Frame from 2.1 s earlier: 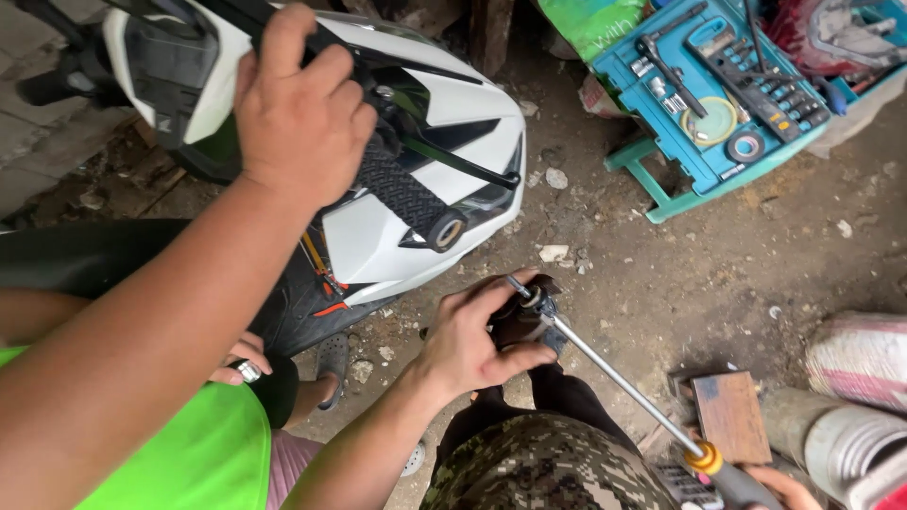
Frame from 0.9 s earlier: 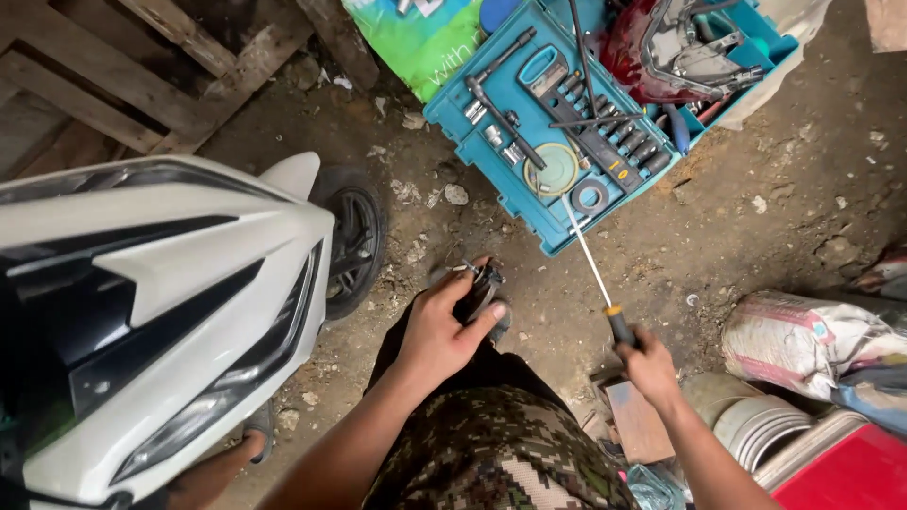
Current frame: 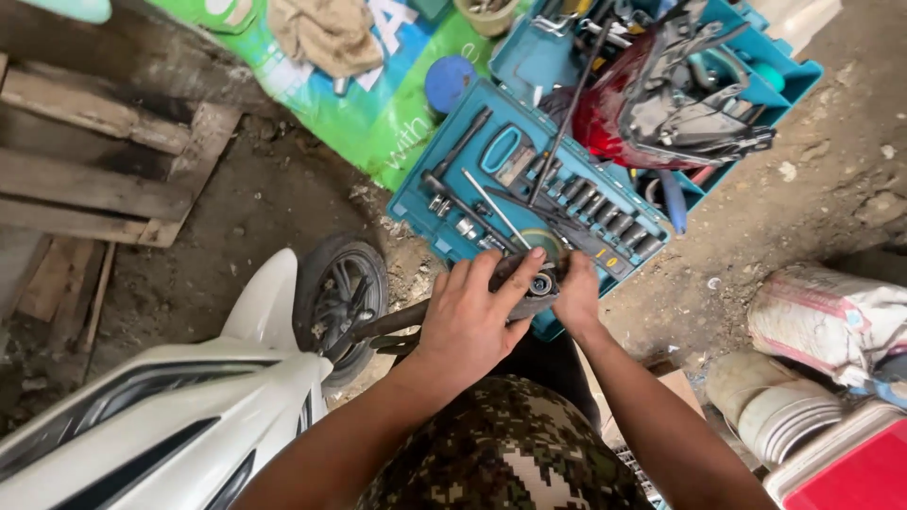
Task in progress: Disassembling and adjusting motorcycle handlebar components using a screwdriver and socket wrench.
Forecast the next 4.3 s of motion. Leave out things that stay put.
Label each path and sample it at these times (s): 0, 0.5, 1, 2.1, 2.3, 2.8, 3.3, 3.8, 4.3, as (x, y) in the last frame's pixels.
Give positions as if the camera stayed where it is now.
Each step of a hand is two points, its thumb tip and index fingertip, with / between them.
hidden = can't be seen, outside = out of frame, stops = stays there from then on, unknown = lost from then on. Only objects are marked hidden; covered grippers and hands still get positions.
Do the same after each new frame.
long screwdriver with grey and yellow handle: (513, 229) (567, 184) (567, 184) (567, 184) (567, 184) (524, 223) (504, 204) (495, 202) (504, 208)
rusty locking pliers: (489, 295) (554, 273) (579, 258) (579, 271) (565, 262) (440, 176) (432, 206) (439, 184) (485, 159)
long dark bolt: (540, 283) (619, 260) (629, 248) (620, 255) (597, 240) hidden hidden hidden hidden
small dark metal sleeve: (541, 285) (618, 263) (628, 251) (619, 256) (596, 242) (439, 159) (425, 193) (434, 172) (483, 147)
left hand: (524, 313)/(542, 251) (589, 306)/(627, 216) (604, 301)/(636, 209) (597, 307)/(635, 207) (588, 282)/(608, 197) (463, 196)/(430, 147) (451, 215)/(415, 187) (460, 192)/(421, 160) (500, 171)/(469, 127)
right hand: (561, 278)/(563, 261) (599, 260)/(591, 261) (637, 249)/(603, 245) (613, 274)/(603, 252) (594, 277)/(592, 251) (540, 271)/(540, 261) (510, 232)/(513, 229) (504, 229)/(507, 232) (507, 240)/(519, 246)

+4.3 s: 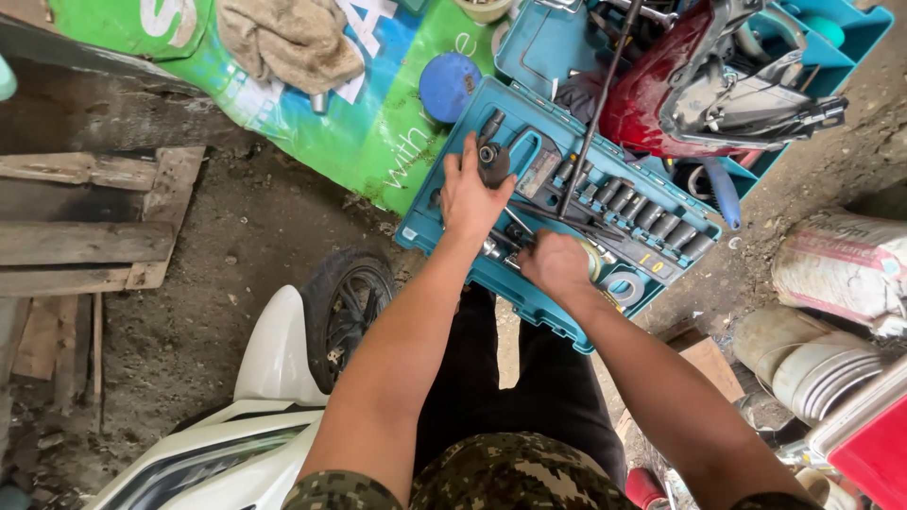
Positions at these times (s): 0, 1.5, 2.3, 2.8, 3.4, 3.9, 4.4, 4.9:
long screwdriver with grey and yellow handle: (526, 231) (554, 283) outside outside outside outside outside outside
rusty locking pliers: (493, 170) (477, 219) stops
small dark metal sleeve: (488, 154) (506, 370) hidden hidden hidden hidden hidden outside
left hand: (511, 179)/(469, 133) (500, 345)/(515, 340) outside outside outside outside outside outside
right hand: (525, 251)/(538, 255) (590, 310)/(597, 294) (594, 467)/(574, 445) outside outside outside outside outside

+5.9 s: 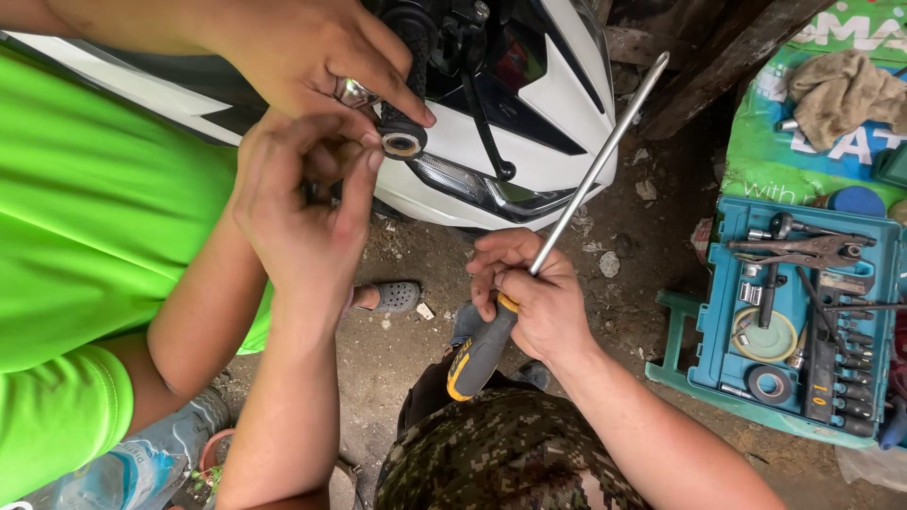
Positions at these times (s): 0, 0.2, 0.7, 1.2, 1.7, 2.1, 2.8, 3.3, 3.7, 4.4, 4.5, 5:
long screwdriver with grey and yellow handle: (563, 222) (571, 216) (565, 222) (546, 218) (601, 223) (622, 251) (508, 200) (558, 212) (564, 217) (609, 234) (633, 239) (678, 310)
chrome handlebar end cap: hidden hidden (356, 182) (371, 201) (478, 275) (555, 293) (447, 231) (411, 159) (412, 164) (465, 263) (499, 260) (575, 271)
left hand: (365, 150)/(344, 132) (364, 198)/(388, 193) (436, 278)/(428, 261) (402, 243)/(369, 162) (494, 310)/(473, 241) (561, 316)/(563, 257) (463, 243)/(438, 202) (428, 163)/(387, 144) (430, 167)/(386, 146) (482, 266)/(466, 242) (479, 261)/(510, 262) (545, 261)/(599, 268)
right hand: (494, 286)/(480, 251) (491, 269)/(482, 241) (482, 273)/(479, 249) (468, 275)/(461, 243) (522, 283)/(502, 251) (570, 297)/(557, 281) (473, 232)/(463, 221) (518, 252)/(513, 249) (529, 253)/(524, 249) (552, 294)/(544, 273) (566, 305)/(562, 283) (589, 348)/(610, 330)

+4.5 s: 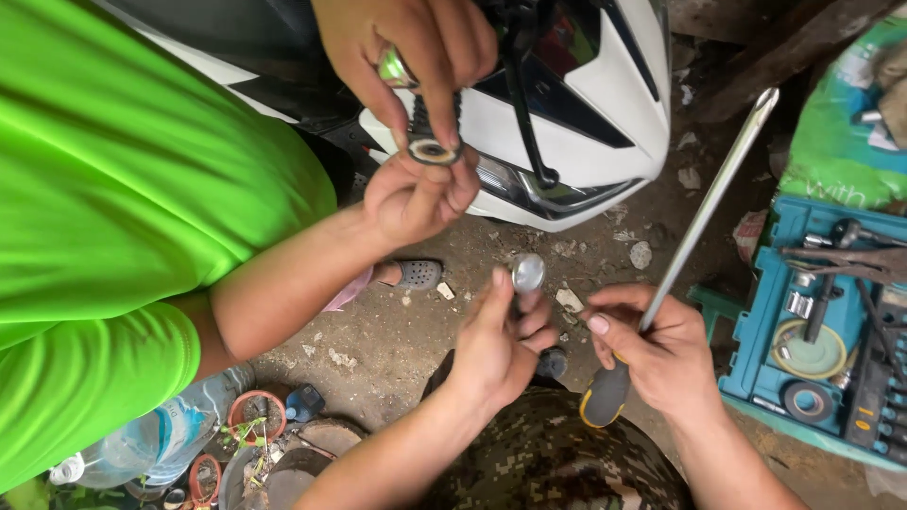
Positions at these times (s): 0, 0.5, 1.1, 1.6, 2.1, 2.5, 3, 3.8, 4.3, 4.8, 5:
long screwdriver with grey and yellow handle: (679, 259) (722, 341) (687, 369) (770, 368) (813, 370) (804, 379) (789, 378) outside outside (660, 492) (643, 496)
chrome handlebar end cap: (527, 273) (610, 290) (614, 312) (631, 301) (654, 353) (659, 375) (653, 368) (637, 315) (646, 327) (607, 301) (556, 291)
long dark bolt: hidden (629, 352) (627, 374) (667, 370) (675, 375) (673, 391) (648, 345) (635, 326) (637, 307) (595, 278) (543, 272)
small dark metal sleeve: hidden (625, 327) (626, 358) hidden hidden hidden (608, 387) (600, 344) (589, 343) (576, 341) (533, 346)
left hand: (505, 274)/(539, 276) (577, 278)/(637, 289) (586, 299)/(637, 313) (630, 308)/(637, 297) (659, 371)/(670, 337) (666, 399)/(688, 366) (645, 359)/(653, 366) (622, 306)/(636, 319) (638, 322)/(633, 336) (602, 311)/(619, 286) (546, 298)/(564, 291)
right hand: (596, 323)/(593, 300) (617, 372)/(642, 355) (630, 388)/(637, 379) (678, 396)/(678, 385) (701, 401)/(701, 392) (685, 408)/(689, 397) (654, 396)/(663, 390) outside/(679, 498) outside/(686, 507) outside/(654, 461) outside/(633, 452)

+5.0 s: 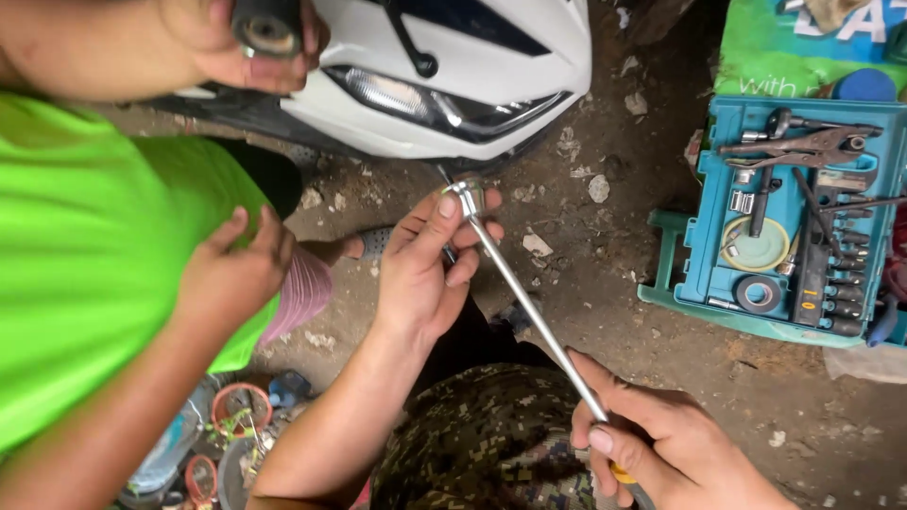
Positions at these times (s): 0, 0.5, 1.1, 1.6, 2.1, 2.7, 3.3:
long screwdriver with grey and yellow handle: (581, 388) (462, 361) (409, 379) (402, 396) (366, 372) (369, 389) (363, 382)
chrome handlebar end cap: (466, 197) (337, 110) (329, 87) (331, 80) (337, 72) stops
long dark bolt: (446, 177) (314, 80) (311, 49) hidden hidden hidden hidden
small dark metal sleeve: (449, 256) (339, 191) (303, 165) (305, 161) (320, 153) stops
left hand: (452, 203)/(474, 196) (313, 127)/(356, 102) (295, 98)/(352, 93) (297, 91)/(358, 86) (297, 83)/(374, 74) stops
right hand: (595, 431)/(571, 351) (461, 413)/(461, 312) (383, 460)/(421, 357) (364, 460)/(408, 374) (349, 437)/(364, 359) (377, 391)/(364, 349) (361, 366)/(358, 371)

